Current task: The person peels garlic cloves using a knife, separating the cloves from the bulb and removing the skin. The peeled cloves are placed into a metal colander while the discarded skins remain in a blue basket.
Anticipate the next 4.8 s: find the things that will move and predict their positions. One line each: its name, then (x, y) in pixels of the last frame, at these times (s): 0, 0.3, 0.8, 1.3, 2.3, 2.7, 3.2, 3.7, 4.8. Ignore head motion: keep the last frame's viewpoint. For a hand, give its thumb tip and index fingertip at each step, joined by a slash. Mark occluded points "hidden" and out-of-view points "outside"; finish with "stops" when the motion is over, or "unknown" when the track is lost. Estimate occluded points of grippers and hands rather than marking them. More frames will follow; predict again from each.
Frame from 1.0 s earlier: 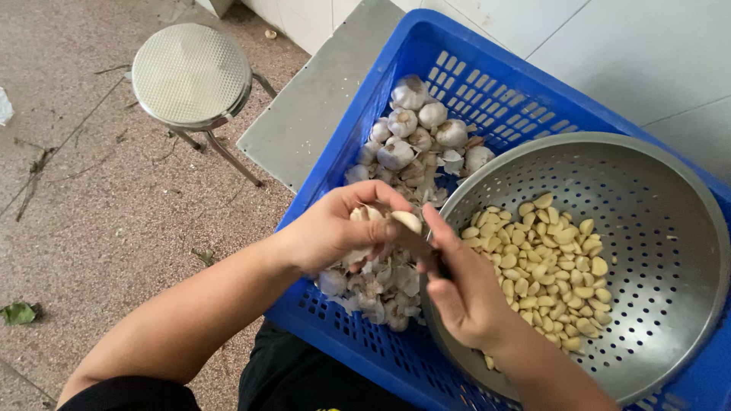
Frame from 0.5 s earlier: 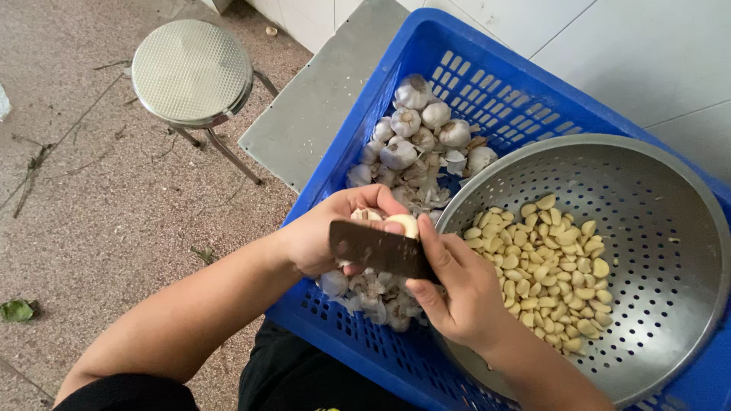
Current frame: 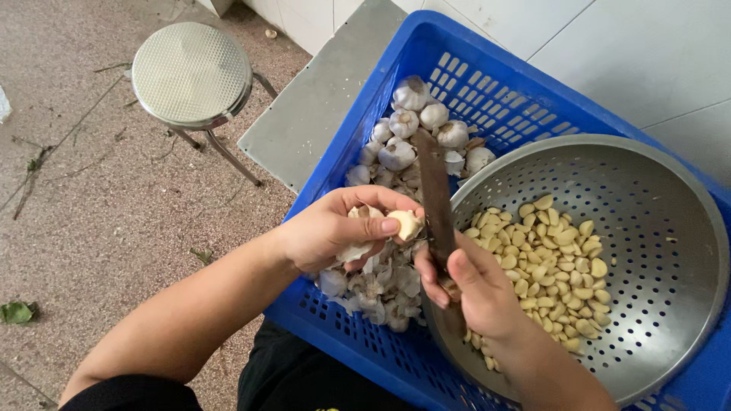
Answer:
dark rusty knife: (441, 234) (428, 242) (437, 232) (423, 242) (417, 245) (423, 240) (426, 241) (517, 197) (418, 237)
plump pale garlic clove: (403, 224) (397, 210) (402, 210) (394, 222) (396, 208) (398, 208) (394, 207) (432, 231) hidden
left hand: (392, 223)/(413, 214) (401, 224)/(413, 201) (398, 225)/(415, 198) (400, 244)/(408, 229) (394, 223)/(409, 217) (396, 223)/(414, 211) (398, 222)/(410, 209) (437, 243)/(440, 236) (399, 225)/(393, 218)
right hand: (462, 253)/(417, 223) (434, 260)/(414, 213) (446, 239)/(422, 202) (434, 261)/(422, 213) (423, 254)/(409, 206) (427, 254)/(410, 207) (436, 246)/(413, 208) (533, 224)/(487, 214) (422, 260)/(422, 205)

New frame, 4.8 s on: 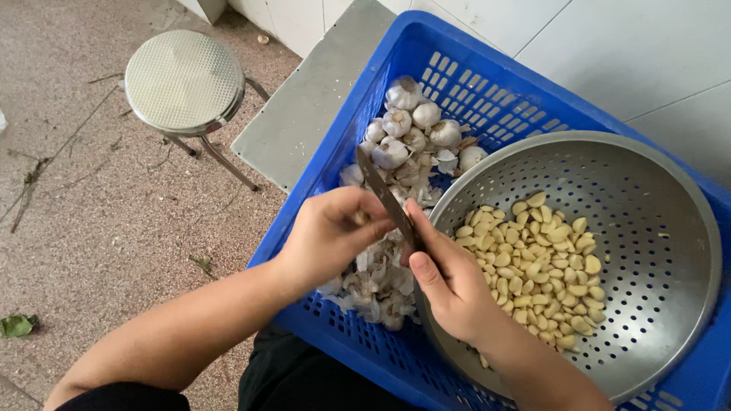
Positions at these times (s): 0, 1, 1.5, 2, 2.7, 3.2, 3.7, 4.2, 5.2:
dark rusty knife: (410, 236) (424, 231) (416, 234) (425, 227) (528, 318) (478, 329) (470, 333) (520, 334) (480, 327)
bunch of unpeeled garlic cloves: (360, 217) (343, 208) (351, 212) (369, 218) (395, 223) (449, 167) (447, 168) (460, 247) (475, 281)
small pale garlic clove: hidden (382, 199) (393, 211) (402, 209) hidden hidden (474, 181) hidden hidden
left hand: (391, 225)/(385, 218) (371, 209)/(377, 191) (382, 211)/(389, 193) (398, 222)/(409, 195) (413, 242)/(405, 229) (466, 167)/(477, 162) (480, 191)/(479, 187) (466, 254)/(489, 255) (451, 302)/(463, 278)
right hand: (415, 259)/(413, 204) (439, 238)/(412, 203) (433, 244)/(399, 209) (433, 242)/(418, 202) (518, 323)/(502, 270) (491, 327)/(450, 297) (488, 332)/(439, 306) (557, 333)/(487, 286) (478, 341)/(486, 284)

